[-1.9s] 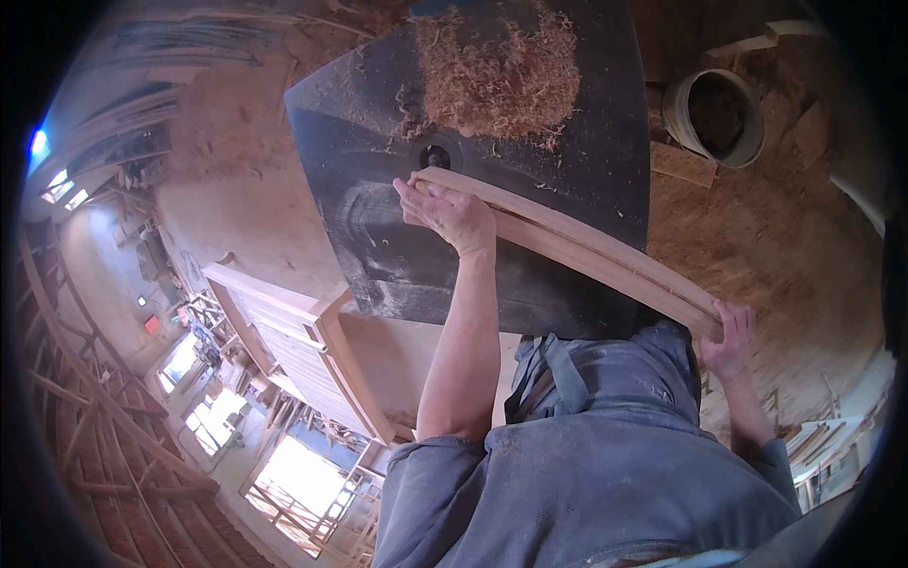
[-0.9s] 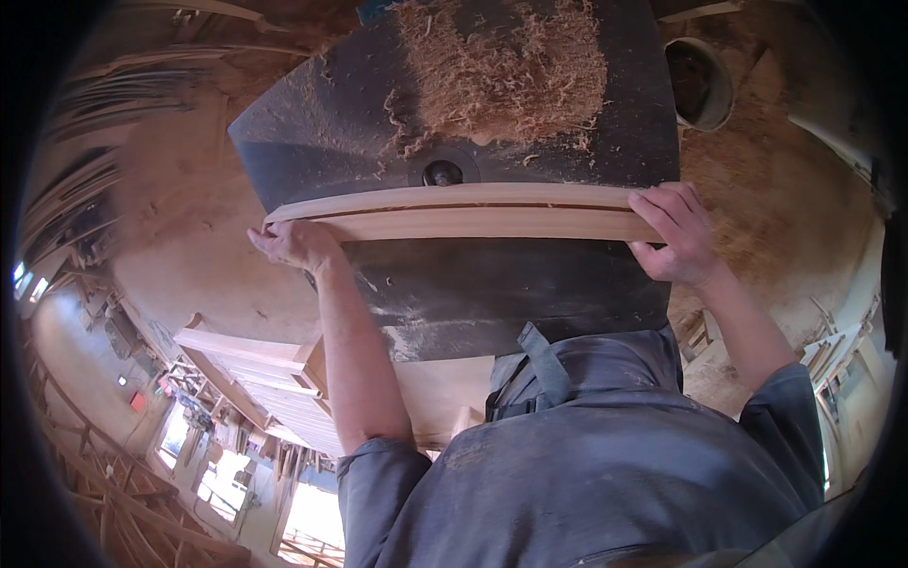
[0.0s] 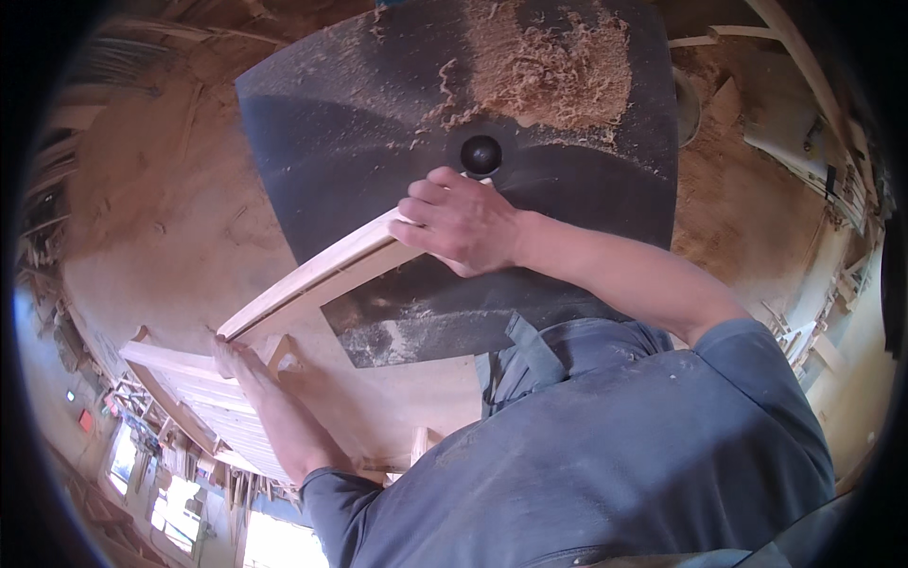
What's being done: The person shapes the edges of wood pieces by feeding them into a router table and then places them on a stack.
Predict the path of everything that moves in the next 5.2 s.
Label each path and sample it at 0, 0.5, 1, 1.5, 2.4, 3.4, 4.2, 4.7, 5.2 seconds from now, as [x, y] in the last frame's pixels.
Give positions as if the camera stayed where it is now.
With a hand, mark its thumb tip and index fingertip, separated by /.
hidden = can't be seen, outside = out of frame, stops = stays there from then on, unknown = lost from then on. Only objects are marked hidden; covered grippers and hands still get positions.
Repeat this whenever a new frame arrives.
grooved light wood rail: [338, 270] [408, 223] [492, 195] [593, 244] [584, 225] [376, 219] [409, 329] [646, 360] [783, 314]
left hand: [212, 337]/[214, 338] [209, 230]/[212, 222] [259, 152]/[233, 163] [440, 181]/[403, 175] [383, 159]/[331, 170] [215, 257]/[198, 294] [282, 250]/[280, 236] [678, 387]/[667, 315] [767, 344]/[770, 327]
right hand: [436, 240]/[398, 225] [571, 245]/[559, 207] [636, 253]/[643, 219] [688, 308]/[697, 282] [682, 281]/[698, 256] [514, 208]/[509, 172] [513, 312]/[503, 297] [645, 355]/[662, 346] [701, 371]/[720, 357]

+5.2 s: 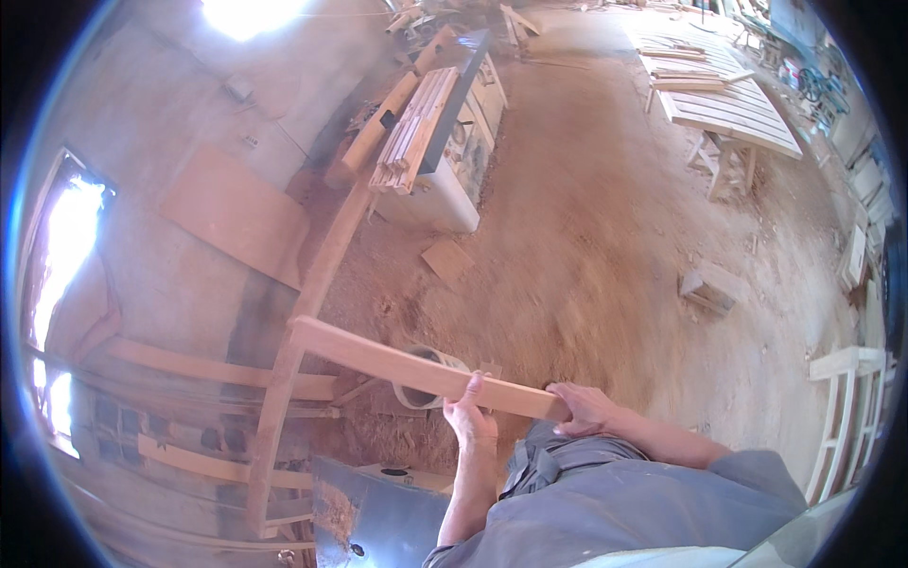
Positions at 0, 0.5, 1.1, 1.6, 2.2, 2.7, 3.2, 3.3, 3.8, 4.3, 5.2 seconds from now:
grooved light wood rail: [433, 376] [416, 182] [461, 118] [452, 82] [427, 93] [431, 87] hidden hidden hidden hidden hidden
left hand: [477, 378]/[465, 373] [494, 220]/[463, 226] [483, 149]/[472, 147] [464, 104]/[456, 104] [432, 115]/[425, 116] [429, 107]/[422, 110] [491, 88]/[476, 85] [502, 83]/[488, 80] [563, 66]/[553, 64] [626, 64]/[619, 62] [685, 89]/[684, 92]
right hand: [559, 429]/[552, 393] [508, 280]/[509, 248] [616, 213]/[617, 210] [638, 183]/[638, 181] [577, 138]/[577, 136] [517, 105]/[513, 102] [487, 35]/[487, 36] [495, 22]/[496, 25] [547, 17]/[548, 17] [596, 7]/[597, 8] [666, 61]/[667, 62]

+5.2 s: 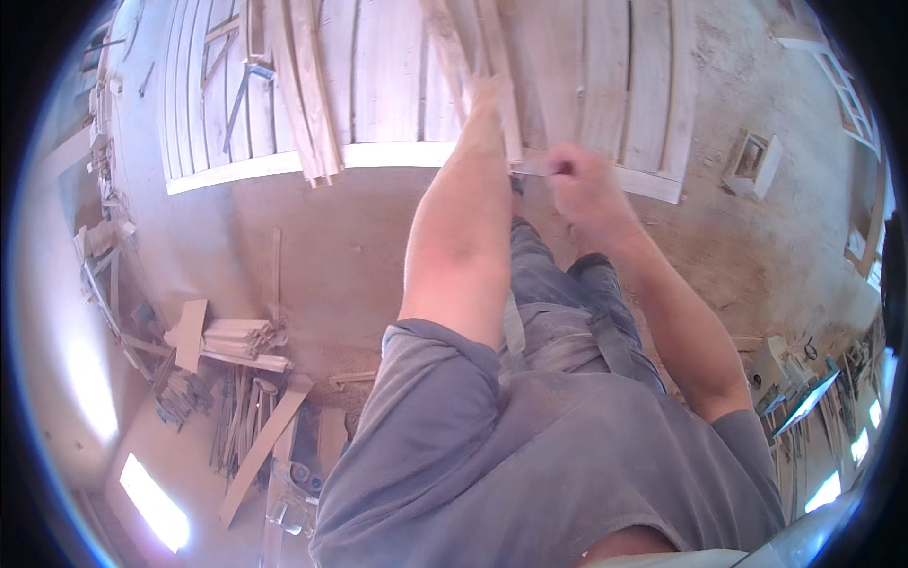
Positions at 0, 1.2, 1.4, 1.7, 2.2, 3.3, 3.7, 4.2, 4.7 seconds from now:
grooved light wood rail: [497, 64] [607, 112] [617, 126] [616, 106] [642, 159] [733, 393] [736, 417] [747, 416] [762, 429]
knotty grooved wood rail: [445, 50] [445, 50] [445, 50] [445, 50] [391, 55] [809, 205] [841, 320] [831, 389] [806, 423]
grooved light wood rail: [475, 38] [475, 38] [475, 38] [475, 38] [418, 58] [804, 212] [835, 322] [827, 390] [800, 427]
left hand: [508, 80]/[495, 78] [589, 80]/[596, 90] [584, 89]/[575, 92] [512, 108]/[447, 86] [506, 112]/[454, 68] [792, 231]/[797, 186] [835, 321]/[843, 299] [828, 390]/[837, 372] [800, 415]/[808, 409]
right hand: [562, 177]/[555, 170] [634, 252]/[611, 226] [619, 262]/[613, 232] [614, 244]/[614, 217] [603, 276]/[610, 253] [701, 377]/[697, 375] [719, 394]/[713, 388] [739, 396]/[735, 389] [757, 409]/[754, 402]

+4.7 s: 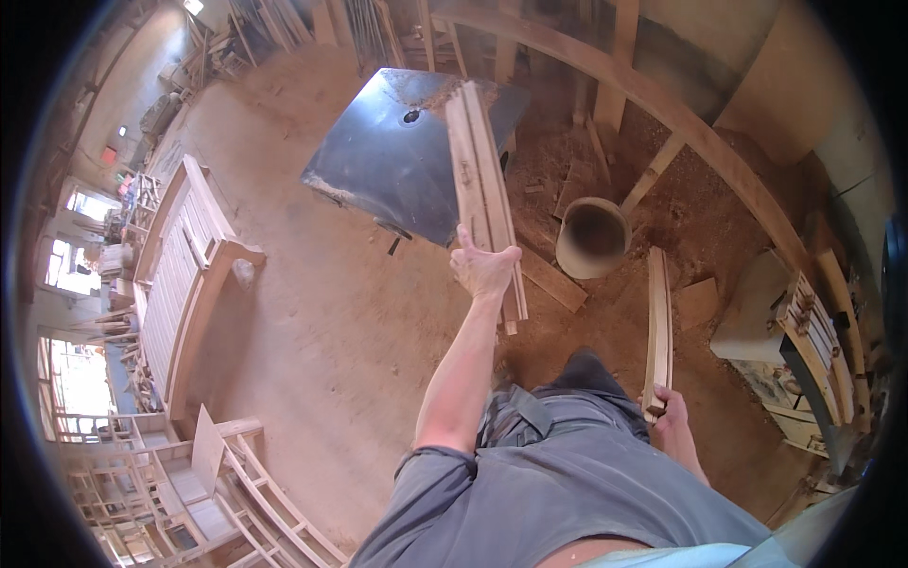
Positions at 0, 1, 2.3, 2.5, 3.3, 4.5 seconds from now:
grooved light wood rail: [660, 329] [513, 164] [385, 150] [391, 131] [410, 159] [408, 144]
knotty grooved wood rail: [472, 206] [478, 115] stops
grooved light wood rail: [495, 199] [479, 95] stops
left hand: [510, 254]/[457, 230] [464, 141]/[481, 147] [367, 102]/[363, 98] [374, 80]/[371, 76] [393, 101]/[385, 96] [384, 95]/[377, 87]
right hand: [658, 388]/[650, 386] [499, 278]/[507, 266] [411, 218]/[421, 194] [404, 188]/[416, 163] [427, 257]/[445, 230] [427, 221]/[443, 195]

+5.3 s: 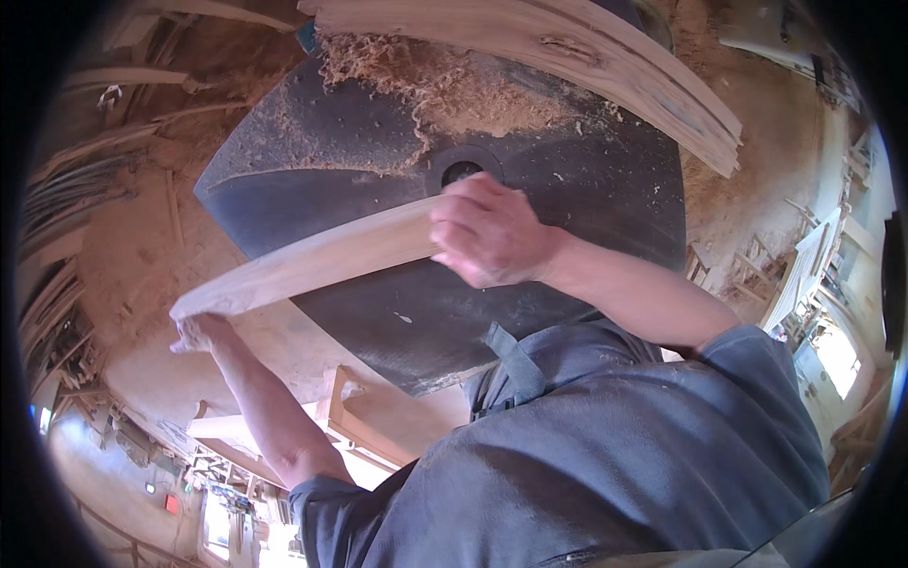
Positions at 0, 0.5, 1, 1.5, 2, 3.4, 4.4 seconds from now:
grooved light wood rail: [333, 256] [407, 260] [474, 220] [584, 255] [595, 256] [326, 284] [642, 347]
left hand: [176, 336]/[177, 314] [204, 297]/[185, 311] [210, 215]/[177, 224] [412, 213]/[360, 208] [428, 211]/[373, 208] [219, 347]/[226, 361] [632, 349]/[580, 293]
right hand: [445, 253]/[445, 240] [550, 269]/[554, 242] [615, 249]/[622, 218] [678, 293]/[690, 273] [681, 291]/[696, 273] [425, 269]/[391, 250] [663, 354]/[673, 339]

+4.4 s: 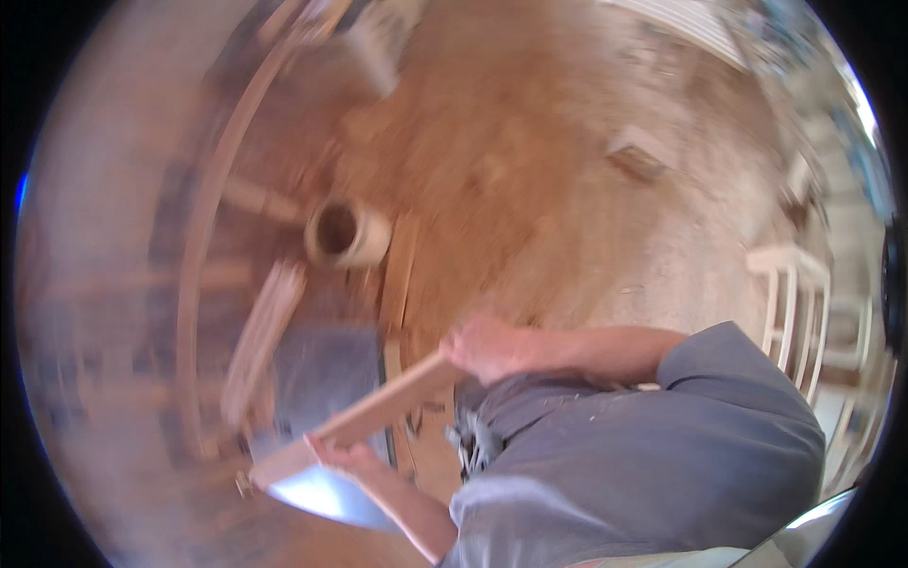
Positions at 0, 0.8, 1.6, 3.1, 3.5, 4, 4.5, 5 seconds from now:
grooved light wood rail: [372, 415] [592, 124] [538, 13] hidden hidden hidden hidden hidden
knotty grooved wood rail: [270, 348] [270, 348] [270, 348] [270, 348] [265, 349] [258, 375] [312, 409] [308, 415]
left hand: [304, 437]/[310, 430] [515, 145]/[505, 144] [522, 179]/[501, 185] [592, 283]/[599, 301] [538, 356]/[548, 370] [327, 385]/[332, 390] [323, 392]/[330, 395] [288, 470]/[292, 472]
right hand: [479, 366]/[462, 350] [588, 180]/[592, 181] [585, 52]/[575, 51] [302, 248]/[315, 250] [304, 282]/[298, 278] [321, 296]/[320, 301] [369, 318]/[335, 322] [356, 340]/[334, 342]

